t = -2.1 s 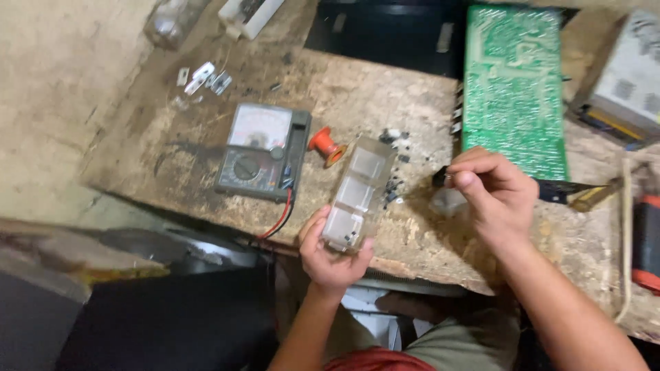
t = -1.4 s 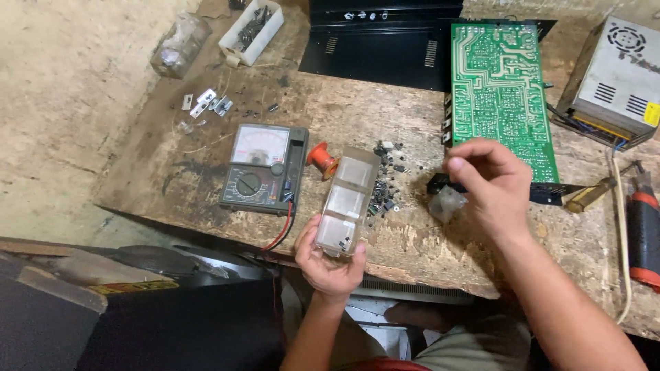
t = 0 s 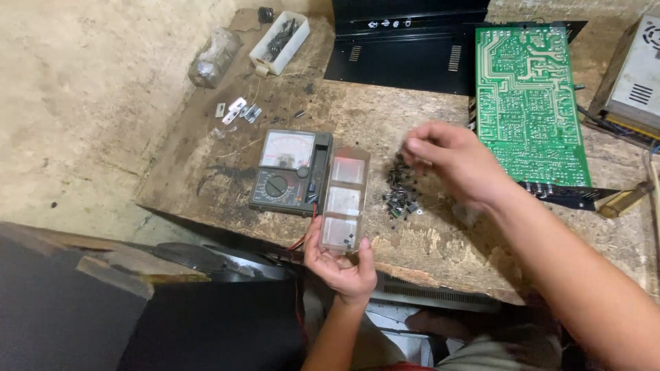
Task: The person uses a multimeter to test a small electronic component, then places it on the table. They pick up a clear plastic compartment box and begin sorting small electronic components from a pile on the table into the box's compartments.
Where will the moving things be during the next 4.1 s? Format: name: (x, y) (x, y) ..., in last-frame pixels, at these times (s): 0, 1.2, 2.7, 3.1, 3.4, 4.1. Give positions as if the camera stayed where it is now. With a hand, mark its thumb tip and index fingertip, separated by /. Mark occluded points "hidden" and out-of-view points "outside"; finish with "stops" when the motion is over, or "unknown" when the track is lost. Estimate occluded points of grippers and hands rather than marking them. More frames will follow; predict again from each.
clear plastic compartment box: (344, 201) (358, 201) (352, 188) (344, 189) (350, 191) (356, 193)
left hand: (366, 235)/(315, 232) (370, 245)/(329, 233) (374, 229)/(323, 215) (356, 231)/(312, 218) (361, 234)/(317, 222) (367, 234)/(323, 222)
right hand: (411, 147)/(405, 148) (475, 180)/(470, 182) (510, 325)/(470, 283) (400, 226)/(391, 218) (393, 230)/(388, 221) (477, 181)/(478, 170)

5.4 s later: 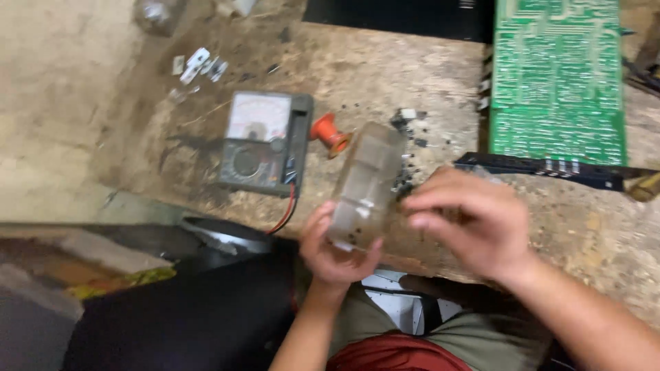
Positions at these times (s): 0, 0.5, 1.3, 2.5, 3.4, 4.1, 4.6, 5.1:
clear plastic compartment box: (365, 187) (351, 181) (350, 180) (349, 185) (372, 187) stops
bunch of small black transistors: hidden hidden (410, 173) (439, 160) (375, 225) (386, 222) (366, 221) (408, 186)
left hand: (378, 242)/(325, 222) (363, 234)/(309, 220) (366, 230)/(306, 215) (359, 237)/(307, 220) (384, 240)/(333, 219) stops
right hand: (408, 229)/(409, 210) (419, 184)/(411, 170) (423, 174)/(420, 169) (449, 159)/(446, 145) (390, 246)/(376, 248) (397, 239)/(395, 235) (388, 238)/(378, 234) (419, 191)/(426, 168)

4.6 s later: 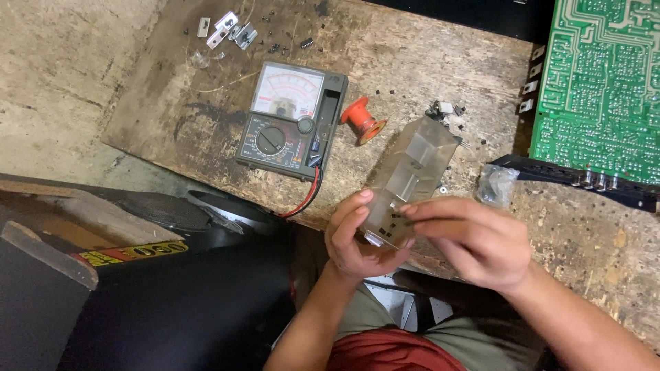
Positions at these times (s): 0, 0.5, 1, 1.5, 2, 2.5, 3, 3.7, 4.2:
clear plastic compartment box: (409, 181) (408, 183) (410, 185) (418, 198) stops
bunch of small black transistors: (405, 215) (453, 183) (450, 178) (470, 161) (447, 182) (432, 195) (462, 193) (496, 204) (514, 217)
left hand: (408, 240)/(364, 212) (410, 237)/(365, 212) (411, 238)/(367, 211) (414, 253)/(371, 218) (411, 258)/(371, 219) stops
right hand: (428, 235)/(417, 229) (465, 189)/(476, 166) (459, 183)/(466, 163) (479, 160)/(484, 148) (452, 186)/(455, 176) (437, 195)/(441, 178) (471, 192)/(468, 180) (501, 205)/(497, 194) (526, 218)/(519, 162)

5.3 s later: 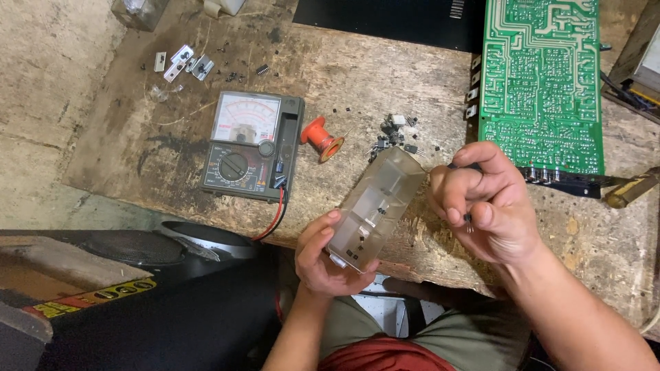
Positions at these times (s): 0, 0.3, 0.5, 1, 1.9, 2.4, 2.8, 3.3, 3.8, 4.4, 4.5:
clear plastic compartment box: (375, 208) (376, 207) (376, 207) (370, 208) (297, 201) (325, 190) (356, 198) (346, 200) (330, 215) stops
bunch of small black transistors: (467, 220) (468, 218) (470, 218) (475, 181) hidden hidden hidden hidden hidden hidden hidden
left hand: (375, 263)/(329, 233) (375, 263)/(329, 233) (375, 264)/(329, 232) (367, 259)/(323, 233) (325, 239)/(268, 236) (341, 233)/(289, 229) (360, 246)/(310, 232) (351, 248)/(300, 230) (342, 259)/(288, 240) (342, 271)/(287, 240) (343, 267)/(288, 239)
right hand: (476, 215)/(459, 162) (477, 215)/(461, 161) (479, 215)/(463, 161) (480, 180)/(484, 154) (376, 132)/(365, 120) (388, 148)/(385, 140) (407, 139)/(402, 127) (393, 142)/(384, 132) (398, 130)/(390, 121) (335, 119)/(337, 112) (333, 117)/(341, 109)

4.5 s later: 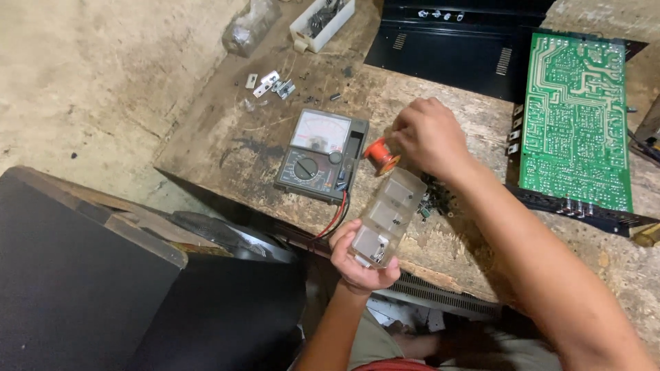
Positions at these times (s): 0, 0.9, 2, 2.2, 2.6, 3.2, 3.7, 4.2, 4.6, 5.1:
clear plastic compartment box: (388, 217) (391, 212) (392, 215) (393, 214) (393, 215) (395, 215) stops
small black transistor: hidden hidden hidden (522, 177) (522, 182) (524, 192) (518, 199) hidden hidden hidden
left hand: (398, 261)/(351, 232) (402, 254)/(356, 235) (404, 254)/(357, 234) (403, 252)/(358, 232) (403, 252)/(359, 233) (405, 252)/(361, 232) (406, 253)/(362, 233) stops
right hand: (396, 138)/(403, 133) (430, 223)/(425, 218) (535, 168)/(521, 166) (526, 177)/(517, 167) (530, 183)/(520, 175) (531, 194)/(524, 189) (522, 201)/(513, 194) (422, 237)/(420, 232) (437, 213)/(437, 208) (436, 218)/(430, 209)

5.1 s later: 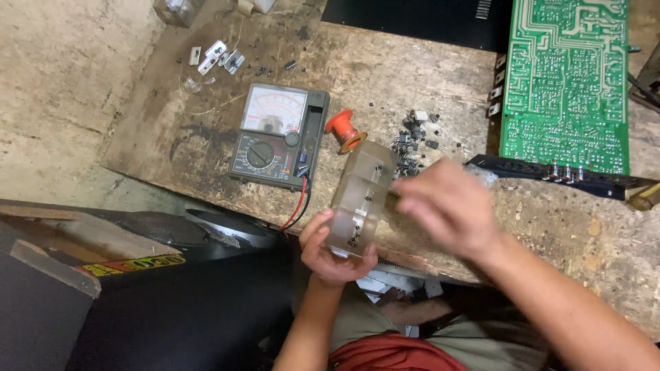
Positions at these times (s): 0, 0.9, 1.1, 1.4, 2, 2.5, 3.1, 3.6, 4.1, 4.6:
small black transistor: hidden hidden hidden (424, 156) (477, 150) (486, 154) (489, 156) (446, 166) (406, 176) hidden
right hand: (398, 204)/(391, 194) (393, 192)/(394, 187) (388, 191)/(395, 192) (430, 158)/(430, 150) (482, 150)/(482, 139) (492, 153)/(489, 135) (494, 154)/(491, 139) (386, 211)/(379, 209) (413, 176)/(410, 174) (371, 231)/(365, 229)

